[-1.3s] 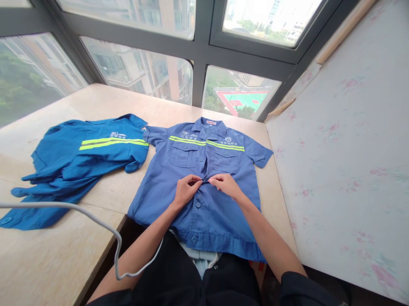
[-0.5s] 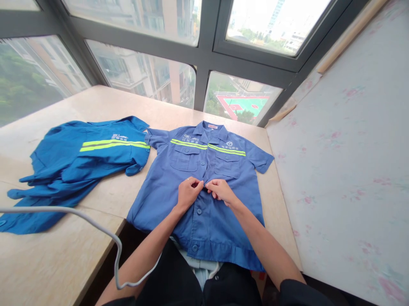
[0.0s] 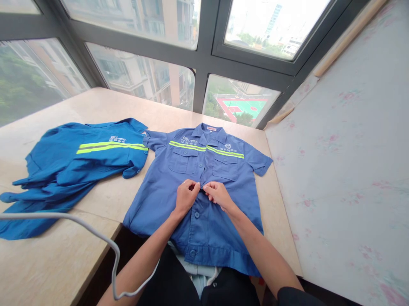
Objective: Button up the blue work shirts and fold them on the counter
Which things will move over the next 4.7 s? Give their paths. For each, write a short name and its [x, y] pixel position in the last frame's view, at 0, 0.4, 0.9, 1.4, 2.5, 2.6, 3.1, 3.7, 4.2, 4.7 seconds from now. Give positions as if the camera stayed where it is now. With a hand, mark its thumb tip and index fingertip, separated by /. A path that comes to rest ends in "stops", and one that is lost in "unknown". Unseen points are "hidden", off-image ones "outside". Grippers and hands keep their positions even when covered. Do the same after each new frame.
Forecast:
left hand: [199, 183]/[198, 189] [204, 182]/[201, 186] [199, 177]/[198, 182] [201, 185]/[198, 182] [183, 197]/[182, 180] [180, 196]/[180, 180] [167, 194]/[169, 179] [155, 168]/[152, 161] [157, 133]/[149, 136] [157, 133]/[150, 125]
right hand: [204, 187]/[204, 191] [204, 188]/[205, 193] [205, 186]/[204, 190] [205, 185]/[204, 189] [231, 194]/[233, 180] [231, 194]/[233, 180] [234, 192]/[237, 180] [234, 190]/[238, 180] [221, 165]/[226, 159] [225, 166]/[230, 158]

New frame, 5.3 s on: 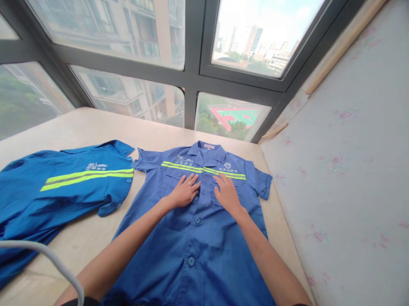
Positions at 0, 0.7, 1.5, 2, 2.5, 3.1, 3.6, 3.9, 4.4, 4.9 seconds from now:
left hand: [196, 192]/[201, 185] [201, 195]/[201, 181] [198, 193]/[202, 190] [196, 192]/[199, 194] [200, 190]/[202, 192] [199, 190]/[203, 190] [202, 197]/[206, 195] [199, 197]/[204, 193] [201, 195]/[198, 195] [199, 193]/[200, 190]
right hand: [217, 187]/[212, 177] [206, 191]/[203, 194] [204, 192]/[199, 194] [203, 194]/[202, 196] [203, 196]/[202, 197] [203, 193]/[203, 193] [202, 195]/[204, 194] [203, 193]/[202, 194] [203, 192]/[203, 194] [206, 191]/[203, 193]

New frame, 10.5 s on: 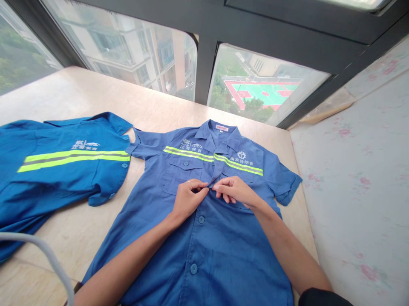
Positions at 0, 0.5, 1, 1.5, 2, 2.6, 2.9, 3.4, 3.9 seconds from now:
left hand: [207, 188]/[210, 185] [208, 189]/[210, 186] [206, 186]/[206, 190] [203, 184]/[202, 185] [205, 185]/[210, 178] [208, 188]/[212, 175] [205, 194]/[206, 175] [183, 197]/[184, 178] [153, 226]/[157, 200]
right hand: [213, 187]/[215, 194] [212, 187]/[215, 191] [211, 188]/[214, 192] [211, 186]/[213, 190] [213, 180]/[215, 182] [215, 186]/[216, 170] [226, 188]/[227, 172] [229, 187]/[229, 172] [230, 187]/[233, 170]

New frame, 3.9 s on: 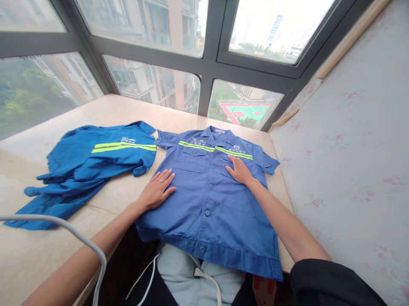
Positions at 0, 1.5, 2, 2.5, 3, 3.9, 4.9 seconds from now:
left hand: [175, 189]/[176, 175] [165, 189]/[165, 175] [164, 189]/[164, 177] [201, 159]/[201, 157] [210, 153]/[213, 155] [215, 150]/[214, 152] [214, 148]/[214, 151]
right hand: [227, 167]/[228, 156] [226, 167]/[227, 159] [225, 169]/[226, 160] [221, 161]/[220, 152] [219, 153]/[210, 150] [215, 150]/[214, 151] [218, 151]/[216, 153]

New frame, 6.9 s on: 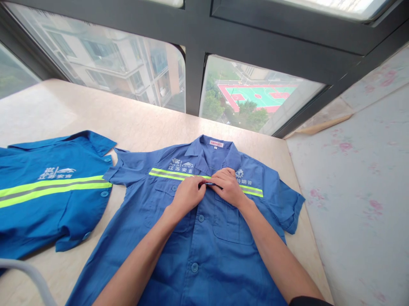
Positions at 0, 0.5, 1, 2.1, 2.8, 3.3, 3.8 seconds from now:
left hand: [204, 185]/[209, 182] [202, 185]/[207, 187] [202, 184]/[206, 186] [208, 185]/[207, 188] [207, 179]/[202, 187] stops
right hand: [210, 183]/[207, 183] [209, 185]/[207, 183] [210, 183]/[207, 183] [212, 182]/[206, 183] [209, 188]/[211, 194] [206, 185]/[205, 188] [205, 182]/[207, 187]

